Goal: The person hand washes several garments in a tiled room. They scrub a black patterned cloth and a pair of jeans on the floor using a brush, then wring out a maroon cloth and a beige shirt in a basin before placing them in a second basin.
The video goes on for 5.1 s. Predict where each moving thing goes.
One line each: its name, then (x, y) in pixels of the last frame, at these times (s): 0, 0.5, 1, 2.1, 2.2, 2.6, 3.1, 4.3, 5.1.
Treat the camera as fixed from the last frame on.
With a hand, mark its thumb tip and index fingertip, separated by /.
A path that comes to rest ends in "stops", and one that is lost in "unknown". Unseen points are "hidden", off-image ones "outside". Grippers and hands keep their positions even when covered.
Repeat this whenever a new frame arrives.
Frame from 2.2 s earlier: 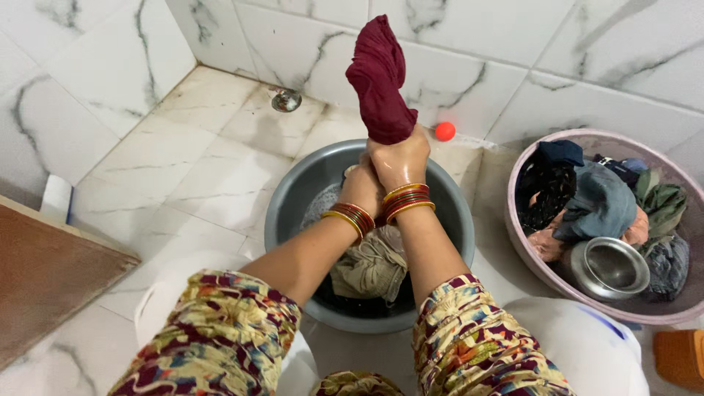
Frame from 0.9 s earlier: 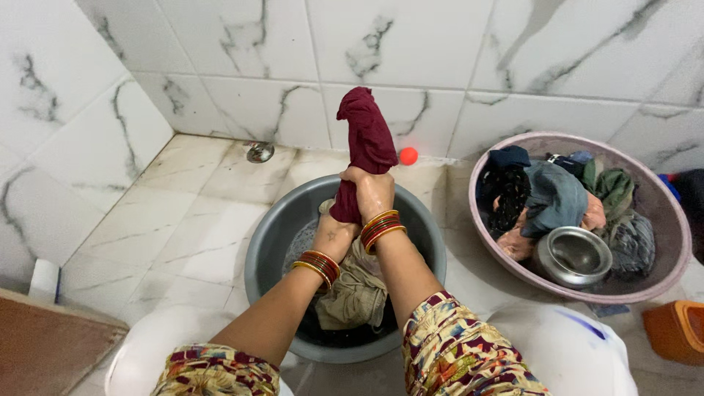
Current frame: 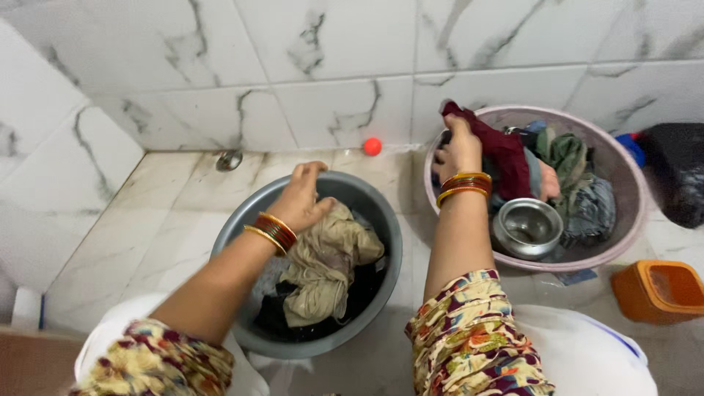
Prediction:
maroon cloth: (497, 148) (466, 146) stops
beige garment: (326, 259) (312, 248) (312, 225) (312, 225) (312, 225) (321, 243) (314, 235) (294, 242) (304, 266)
black garment: (280, 314) (280, 314) (272, 272) (237, 281) (251, 277) (249, 290) stops
left hand: (332, 200)/(323, 165) (250, 263)/(244, 251) (228, 270)/(221, 262) (259, 241)/(256, 231) (250, 244)/(252, 234) (232, 258)/(223, 240) (274, 273)/(261, 233) (252, 197)/(260, 200) (228, 210)/(225, 185)
right hand: (454, 118)/(452, 126) (299, 247)/(302, 246) (284, 301)/(282, 294) (258, 219)/(248, 200) (265, 229)/(262, 207) (307, 297)/(332, 255) (312, 223)/(327, 225) (335, 205)/(346, 207) (297, 189)/(302, 186)

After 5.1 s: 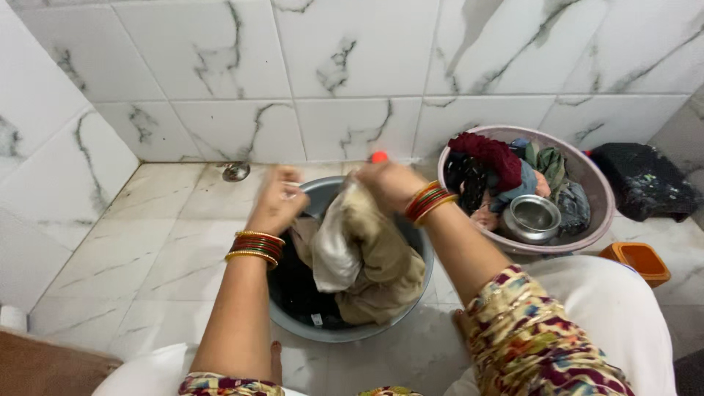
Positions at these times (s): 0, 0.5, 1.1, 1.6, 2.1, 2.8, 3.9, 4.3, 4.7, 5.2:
beige garment: (368, 253) (382, 255) (339, 239) (314, 241) (320, 246) (336, 177) (354, 234) (351, 236) (360, 250) (320, 214)
left hand: (302, 200)/(296, 178) (347, 263)/(335, 204) (280, 159)/(280, 169) (267, 165)/(259, 181) (258, 179)/(258, 167) (208, 163)/(198, 145) (369, 255)/(346, 243) (365, 238)/(356, 240) (326, 200)/(326, 210) (191, 151)/(202, 152)
right hand: (361, 183)/(362, 181) (342, 206)/(362, 216) (363, 171)/(364, 170) (329, 223)/(326, 228) (353, 287)/(343, 269) (415, 138)/(423, 133) (360, 311)/(348, 294) (384, 302)/(391, 299) (381, 268)/(404, 272) (417, 177)/(421, 187)

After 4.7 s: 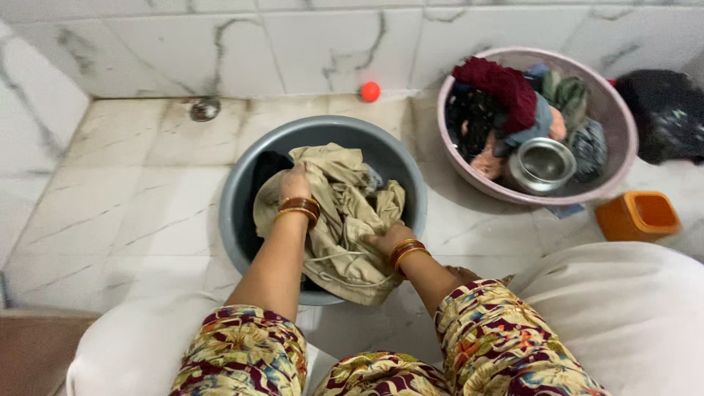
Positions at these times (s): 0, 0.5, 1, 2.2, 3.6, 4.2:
beige garment: (339, 218) (284, 183) (302, 227) (305, 217) (316, 215) (317, 238)
left hand: (299, 160)/(300, 171) (110, 111)/(128, 111) (218, 192)/(207, 196) (300, 141)/(297, 159) (278, 137)/(267, 170) (356, 192)/(353, 204)
right hand: (364, 235)/(389, 236) (402, 133)/(407, 144) (375, 194)/(375, 194) (339, 256)/(346, 254) (323, 146)/(318, 139) (322, 202)/(319, 198)

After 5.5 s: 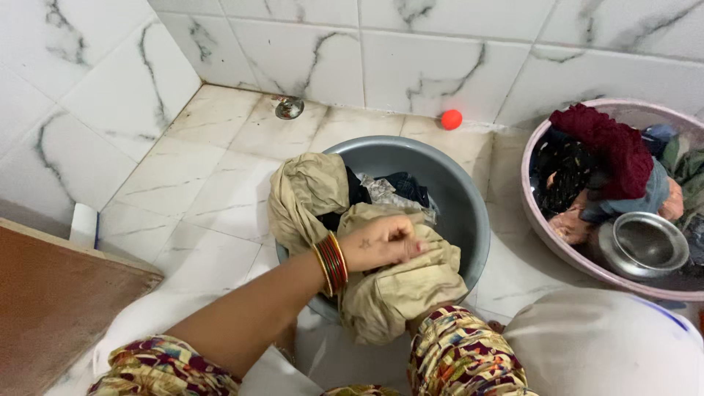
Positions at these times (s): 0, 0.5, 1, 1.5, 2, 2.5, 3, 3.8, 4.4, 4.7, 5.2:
beige garment: (374, 259) (376, 260) (340, 202) (292, 213) (292, 191) (316, 159) (545, 198) (572, 292) (513, 305) (506, 304) (499, 309)
grey basin: (383, 231) (383, 231) (383, 231) (383, 231) (383, 231) (383, 231) (383, 231) (383, 231) (367, 221) (361, 220) (335, 185)
left hand: (423, 258)/(405, 258) (397, 293)/(388, 273) (215, 112)/(218, 119) (155, 90)/(165, 87) (207, 69)/(224, 75) (128, 56)/(149, 61) (412, 246)/(410, 150) (496, 312)/(501, 291) (431, 288)/(437, 265) (427, 293)/(436, 266) (392, 246)/(401, 224)
right hand: (370, 240)/(371, 235) (408, 246)/(411, 239) (483, 227)/(489, 216) (438, 245)/(447, 214) (306, 268)/(358, 223) (412, 179)/(415, 162) (647, 110)/(656, 93) (634, 320)/(621, 305) (481, 321)/(510, 292) (474, 318)/(493, 282) (475, 308)/(491, 291)

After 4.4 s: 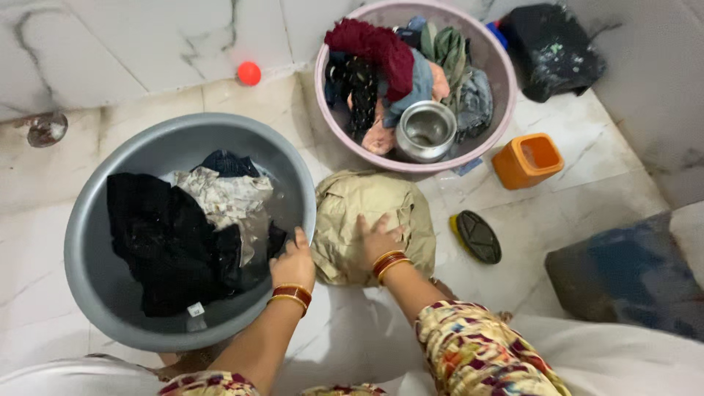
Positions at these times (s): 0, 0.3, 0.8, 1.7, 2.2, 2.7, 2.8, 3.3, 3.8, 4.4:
beige garment: (372, 225) (369, 226) (368, 233) (378, 235) (373, 237) (383, 227) (384, 234) (371, 247) (369, 233) (349, 230)
grey basin: (190, 231) (186, 232) (139, 209) (154, 197) stops
small steel pot: (426, 132) (426, 132) (426, 132) (406, 142) (403, 145) (403, 116) (409, 132) (405, 191) (424, 123) (409, 139)
left hand: (300, 253)/(296, 228) (300, 260)/(294, 231) (245, 236)/(242, 209) (394, 227)/(372, 198) (394, 225)/(371, 199) (393, 216)/(374, 196) (393, 215)/(375, 194) (396, 224)/(386, 207) (365, 246)/(359, 240) (335, 205)/(329, 205)
right hand: (354, 255)/(366, 215) (351, 255)/(352, 214) (348, 244)/(356, 221) (366, 158)/(367, 159) (353, 158)/(356, 159) (409, 97)/(427, 103) (428, 93)/(440, 104) (436, 178)/(411, 173) (424, 135)/(422, 131) (379, 166)/(382, 165)

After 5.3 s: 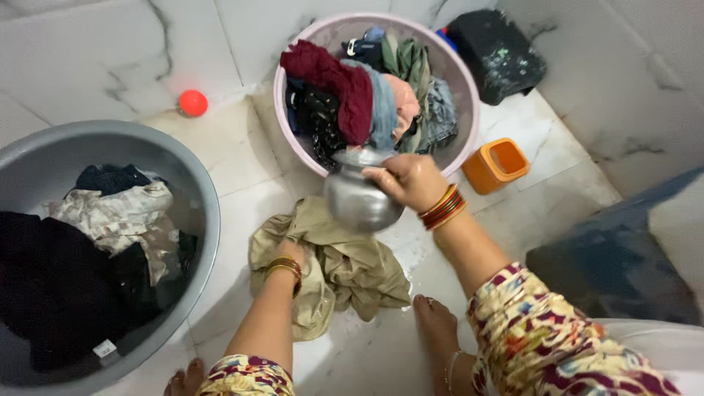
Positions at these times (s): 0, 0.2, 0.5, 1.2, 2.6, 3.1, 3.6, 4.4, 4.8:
beige garment: (328, 267) (315, 285) (307, 271) (285, 226) (310, 245) (261, 177) (315, 243) (284, 223) (305, 260)
small steel pot: (363, 192) (321, 253) (316, 235) (438, 121) stops
left hand: (302, 249)/(298, 252) (291, 242)/(290, 243) (310, 276)/(308, 276) (270, 186)/(271, 179) (208, 333)/(207, 263) (231, 226)/(199, 152) (200, 293)/(210, 225) (241, 249)/(219, 181) (226, 297)/(228, 239)
right hand: (373, 175)/(389, 178) (350, 201)/(358, 225) (355, 226)/(343, 230) (316, 231)/(317, 157) (306, 285)/(318, 262) (310, 73)/(288, 33) (314, 295)/(309, 281) (330, 138)/(298, 109) (324, 258)/(323, 255)

